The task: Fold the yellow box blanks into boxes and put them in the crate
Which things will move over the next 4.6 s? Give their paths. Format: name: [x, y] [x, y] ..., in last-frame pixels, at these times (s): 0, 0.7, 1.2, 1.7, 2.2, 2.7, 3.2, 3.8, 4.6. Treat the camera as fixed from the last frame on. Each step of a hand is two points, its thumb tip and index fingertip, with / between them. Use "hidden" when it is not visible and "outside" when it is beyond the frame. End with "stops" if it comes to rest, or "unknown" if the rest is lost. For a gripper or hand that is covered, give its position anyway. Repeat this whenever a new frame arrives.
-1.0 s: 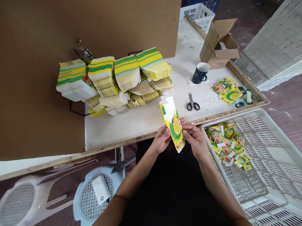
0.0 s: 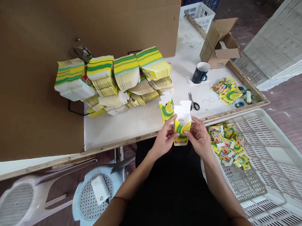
yellow box blank: [182, 125] [185, 136] [185, 135] [185, 137] [189, 137] hidden hidden hidden hidden
yellow box blank: [167, 109] [167, 109] [167, 109] [167, 109] [167, 109] [170, 110] [185, 124] [179, 126] [183, 131]
left hand: [181, 133]/[177, 117] [185, 141]/[183, 121] [184, 138]/[187, 124] [186, 138]/[185, 123] [191, 139]/[189, 125] [173, 125]/[178, 120] [178, 132]/[178, 116] [179, 130]/[184, 126] [183, 136]/[181, 124]
right hand: [184, 131]/[189, 117] [193, 128]/[191, 125] [187, 131]/[187, 124] [186, 131]/[186, 125] [193, 128]/[191, 124] [205, 125]/[204, 124] [193, 128]/[193, 125] [184, 132]/[184, 128] [189, 131]/[188, 124]

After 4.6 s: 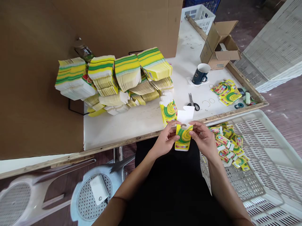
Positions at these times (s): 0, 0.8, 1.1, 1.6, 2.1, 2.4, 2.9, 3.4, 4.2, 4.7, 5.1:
yellow box blank: [184, 131] [186, 135] [185, 136] [186, 138] [190, 139] [190, 139] hidden hidden hidden hidden hidden
yellow box blank: [169, 110] [169, 110] [169, 110] [169, 110] [169, 110] [169, 110] [169, 110] [189, 118] [178, 126] [183, 125] [185, 135]
left hand: [183, 136]/[181, 124] [185, 137]/[185, 125] [184, 138]/[185, 123] [187, 138]/[185, 124] [190, 139]/[191, 126] [189, 136]/[193, 128] [175, 125]/[174, 114] [184, 140]/[192, 136] [179, 130]/[185, 126] [183, 132]/[175, 116] [186, 142]/[182, 128]
right hand: [189, 131]/[188, 124] [195, 130]/[188, 124] [187, 132]/[188, 126] [192, 127]/[190, 124] [192, 130]/[193, 126] [193, 130]/[194, 129] [238, 124]/[238, 125] [194, 123]/[196, 120] [184, 132]/[184, 127] [184, 130]/[191, 120] [189, 131]/[187, 130]

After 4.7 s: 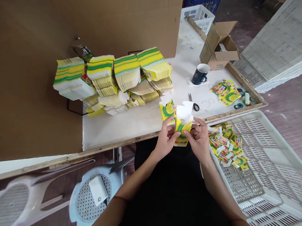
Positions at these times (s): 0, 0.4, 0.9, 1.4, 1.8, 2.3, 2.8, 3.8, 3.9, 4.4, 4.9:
yellow box blank: [183, 126] [185, 135] [184, 137] [184, 137] [184, 135] [186, 138] hidden hidden hidden hidden hidden
yellow box blank: [168, 110] [168, 110] [168, 110] [168, 110] [168, 110] [168, 110] [169, 110] [175, 129] [177, 128] [178, 127] [177, 126]
left hand: [183, 133]/[175, 117] [186, 143]/[182, 129] [185, 140]/[184, 125] [184, 138]/[185, 124] [185, 138]/[184, 124] [187, 138]/[184, 125] [177, 126]/[175, 113] [174, 140]/[186, 127] [176, 140]/[185, 129] [176, 130]/[181, 129] [180, 129]/[174, 126]
right hand: [184, 131]/[191, 121] [190, 132]/[187, 130] [198, 130]/[189, 128] [187, 133]/[188, 125] [185, 132]/[188, 124] [188, 129]/[188, 125] [218, 124]/[221, 120] [183, 131]/[183, 130] [184, 131]/[184, 130] [182, 131]/[183, 131] [180, 131]/[184, 133]

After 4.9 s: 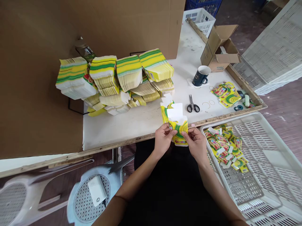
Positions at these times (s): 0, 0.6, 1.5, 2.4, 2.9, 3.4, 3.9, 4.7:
yellow box blank: [178, 126] [183, 132] [185, 137] [196, 137] [243, 143] stops
yellow box blank: [165, 111] [165, 111] [165, 111] [165, 111] [172, 111] [171, 111] [189, 116] [178, 126]
left hand: [181, 130]/[175, 127] [183, 137]/[179, 125] [185, 138]/[186, 127] [192, 137]/[191, 125] [174, 127]/[179, 125] [173, 126]/[176, 119] [182, 140]/[185, 128] [176, 127]/[176, 129]
right hand: [181, 132]/[184, 134] [189, 131]/[187, 123] [187, 135]/[186, 126] [203, 129]/[202, 126] [200, 125]/[197, 125] [188, 125]/[186, 123] [190, 125]/[190, 123] [181, 133]/[182, 135]

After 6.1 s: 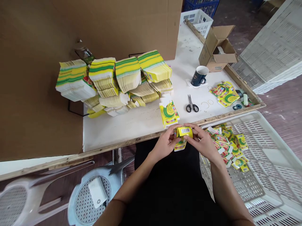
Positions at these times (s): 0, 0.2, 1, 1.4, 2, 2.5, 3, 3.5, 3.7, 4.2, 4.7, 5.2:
yellow box blank: [183, 137] [182, 139] [187, 141] hidden hidden hidden hidden hidden hidden hidden hidden hidden
yellow box blank: [169, 112] [169, 112] [169, 112] [169, 112] [181, 119] [174, 129] [175, 127] [179, 130] [181, 134] [184, 133] [182, 137] [181, 136]
left hand: [183, 139]/[182, 127] [183, 140]/[182, 127] [188, 140]/[188, 127] [174, 126]/[176, 120] [177, 136]/[176, 122] [170, 138]/[181, 129] [174, 128]/[174, 126] [178, 134]/[176, 124] [181, 137]/[178, 128] [182, 138]/[175, 117] [181, 137]/[182, 128] [181, 135]/[181, 125]
right hand: [185, 136]/[183, 126] [184, 135]/[185, 127] [192, 131]/[190, 128] [202, 127]/[200, 124] [187, 127]/[189, 125] [181, 131]/[180, 129] [179, 131]/[181, 134] [185, 133]/[185, 123] [186, 133]/[185, 128] [190, 132]/[193, 119] [194, 131]/[188, 130] [184, 132]/[184, 123]

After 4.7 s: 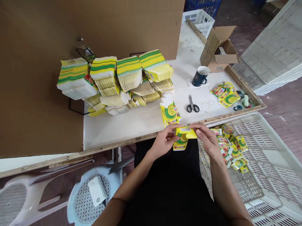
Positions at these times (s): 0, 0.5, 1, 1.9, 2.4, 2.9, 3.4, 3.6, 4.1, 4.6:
yellow box blank: [170, 112] [170, 112] [170, 112] [184, 120] [176, 129] [180, 128] [183, 130] [184, 134] stops
left hand: [182, 137]/[182, 128] [182, 135]/[181, 124] [185, 136]/[180, 125] [181, 138]/[188, 131] [175, 135]/[184, 125] [179, 128]/[179, 123] [182, 136]/[179, 120] [183, 140]/[181, 128] [187, 143]/[184, 123] [184, 137]/[186, 124]
right hand: [195, 130]/[189, 130] [185, 132]/[185, 123] [188, 129]/[186, 124] [190, 124]/[191, 122] [182, 132]/[182, 129] [181, 132]/[184, 134] [185, 135]/[187, 123] [187, 134]/[184, 130] [191, 130]/[190, 124] [188, 131]/[187, 123]

